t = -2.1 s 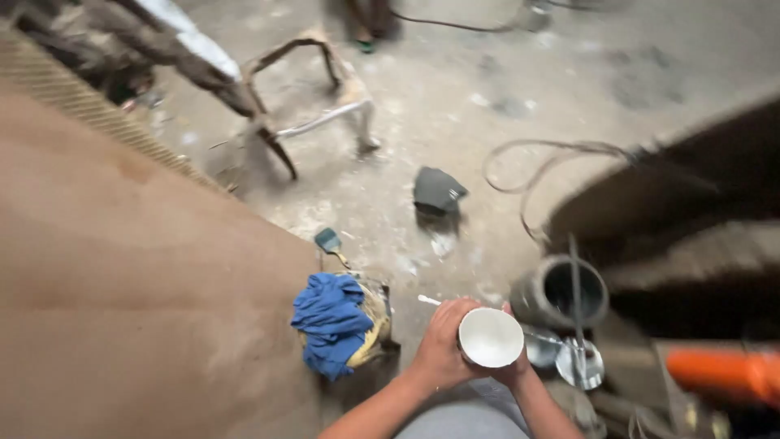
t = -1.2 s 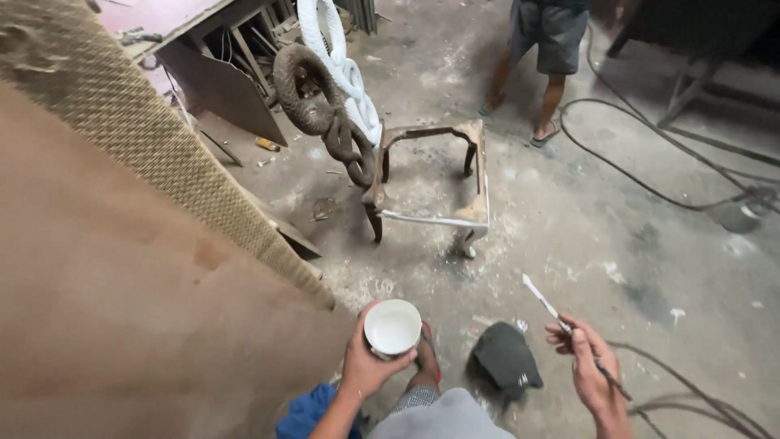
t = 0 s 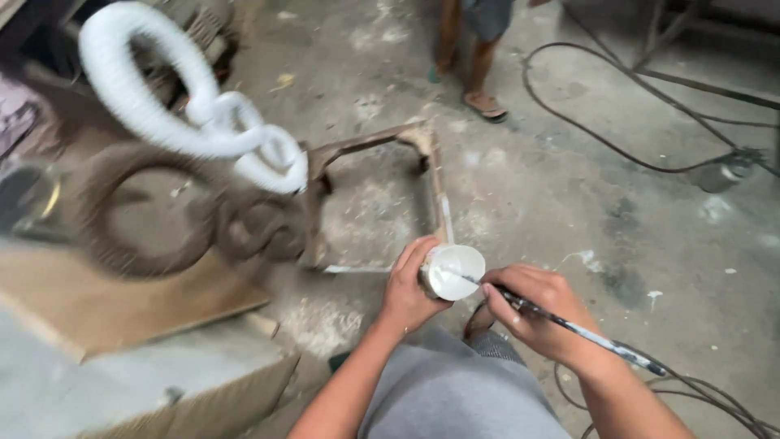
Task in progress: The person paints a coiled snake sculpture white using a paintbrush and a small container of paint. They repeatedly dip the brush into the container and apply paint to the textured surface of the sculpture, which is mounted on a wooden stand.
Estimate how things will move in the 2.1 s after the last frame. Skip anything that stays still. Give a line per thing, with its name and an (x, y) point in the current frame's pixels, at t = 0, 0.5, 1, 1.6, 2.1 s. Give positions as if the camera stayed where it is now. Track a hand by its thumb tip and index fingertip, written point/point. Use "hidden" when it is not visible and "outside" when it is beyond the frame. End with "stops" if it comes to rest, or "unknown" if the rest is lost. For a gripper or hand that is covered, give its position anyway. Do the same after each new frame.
small cup of white paint: (452, 272) (575, 193) (628, 114) (635, 114) (627, 116)
long thin paintbrush: (548, 317) (750, 185) (757, 97) (755, 75) (767, 59)
left hand: (453, 297)/(438, 243) (578, 215)/(566, 166) (633, 129)/(617, 94) (639, 129)/(614, 97) (637, 131)/(606, 103)
right hand: (483, 290)/(483, 286) (683, 166)/(669, 158) (699, 96)/(694, 93) (688, 87)/(682, 87) (744, 63)/(740, 66)

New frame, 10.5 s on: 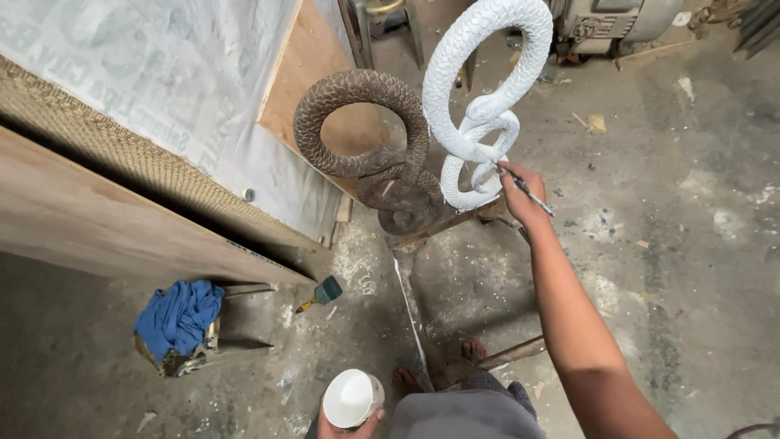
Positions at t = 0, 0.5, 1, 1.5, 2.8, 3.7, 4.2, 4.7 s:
small cup of white paint: (352, 399) (357, 351) (355, 345) (372, 313) (373, 345) (394, 341) (391, 351) (363, 373)
long thin paintbrush: (514, 180) (488, 306) (407, 343) (514, 292) (506, 190) (512, 178) (511, 188) (506, 194)
left hand: (383, 408)/(342, 386) (375, 371)/(336, 331) (364, 370)/(335, 321) (384, 336)/(355, 292) (405, 353)/(352, 339) (425, 350)/(372, 331) (421, 363)/(380, 338) (393, 387)/(353, 356)
right hand: (505, 173)/(497, 165) (426, 315)/(421, 317) (361, 348)/(360, 349) (468, 293)/(466, 295) (507, 183)/(500, 177) (519, 177)/(512, 170) (516, 179)/(509, 171) (510, 179)/(504, 171)

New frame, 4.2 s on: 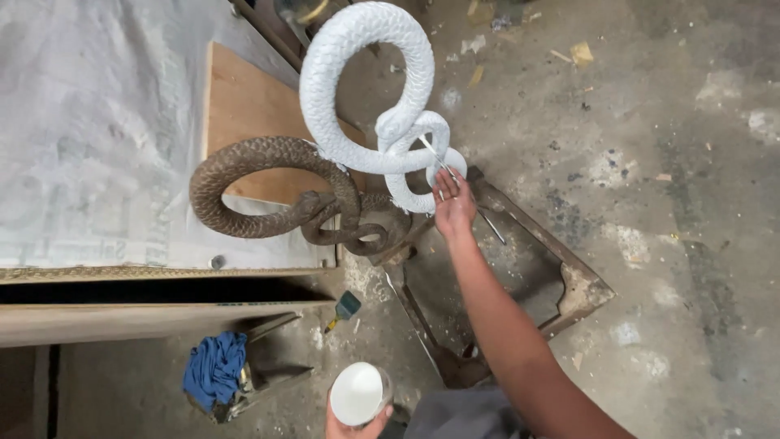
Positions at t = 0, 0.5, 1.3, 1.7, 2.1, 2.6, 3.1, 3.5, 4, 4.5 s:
small cup of white paint: (360, 394) (344, 416) (366, 402) (367, 398) (369, 401) (373, 398) (361, 406) (353, 416) (353, 407) (370, 347)
long thin paintbrush: (458, 185) (456, 192) (475, 187) (461, 192) (456, 195) (472, 178) (494, 234) (374, 414) (385, 393) (491, 265)
left hand: (388, 401)/(350, 380) (374, 424)/(334, 399) (393, 411)/(359, 387) (395, 406)/(355, 385) (397, 408)/(360, 385) (402, 405)/(364, 382) (382, 419)/(347, 388) outside/(329, 389) (362, 435)/(331, 383) (386, 371)/(350, 324)
right hand: (459, 176)/(452, 168) (454, 177)/(448, 168) (465, 177)/(463, 168) (445, 176)/(441, 168) (436, 180)/(434, 169) (461, 166)/(455, 159) (458, 222)/(456, 237) (332, 429)/(332, 429) (349, 407)/(349, 407) (450, 277)/(455, 292)

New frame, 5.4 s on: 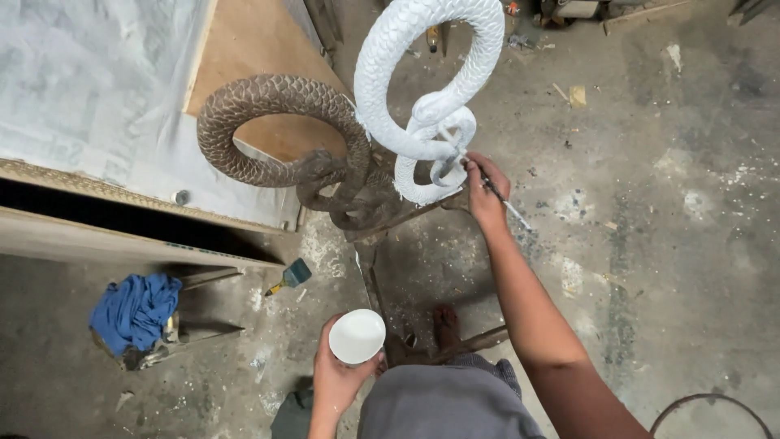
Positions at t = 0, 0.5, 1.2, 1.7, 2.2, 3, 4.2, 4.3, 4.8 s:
small cup of white paint: (357, 338) (354, 344) (353, 347) (353, 348) (354, 350) (355, 352) (368, 350) (369, 350) (375, 349)
long thin paintbrush: (486, 180) (488, 189) (485, 194) (474, 191) (462, 199) (486, 193) (500, 181) (503, 177) (499, 184)
left hand: (379, 355)/(345, 317) (376, 359)/(342, 322) (377, 363)/(341, 326) (376, 365)/(341, 327) (378, 367)/(343, 330) (380, 367)/(343, 333) (395, 366)/(353, 332) (395, 367)/(355, 332) (400, 366)/(365, 329)
right hand: (474, 163)/(467, 157) (472, 169)/(465, 161) (474, 173)/(469, 165) (465, 171)/(464, 159) (448, 179)/(444, 167) (479, 177)/(476, 166) (491, 166)/(487, 157) (491, 161)/(485, 154) (491, 168)/(485, 160)

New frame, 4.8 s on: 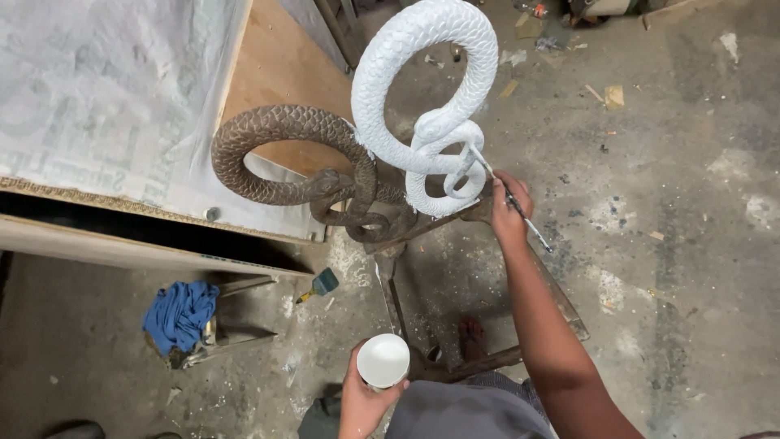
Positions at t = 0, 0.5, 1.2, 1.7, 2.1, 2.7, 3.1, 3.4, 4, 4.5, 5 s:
small cup of white paint: (383, 362) (369, 377) (349, 395) (333, 418) outside outside (341, 410) (380, 372) (375, 390) (377, 385) (391, 381)
long thin paintbrush: (509, 196) (502, 201) (507, 258) (462, 398) outside outside outside (527, 346) (532, 189) stops
left hand: (406, 380)/(374, 342) (392, 396)/(361, 356) (369, 414)/(338, 374) outside/(320, 394) outside/(301, 417) outside/(305, 423) outside/(325, 384) (400, 394)/(363, 349) (405, 400)/(363, 372) (407, 394)/(364, 367) (420, 392)/(377, 363)
right hand: (499, 181)/(494, 173) (491, 186)/(488, 175) (487, 243)/(484, 235) (411, 375)/(410, 368) outside outside outside/(397, 434) (490, 356)/(481, 350) (519, 182)/(513, 170) stops

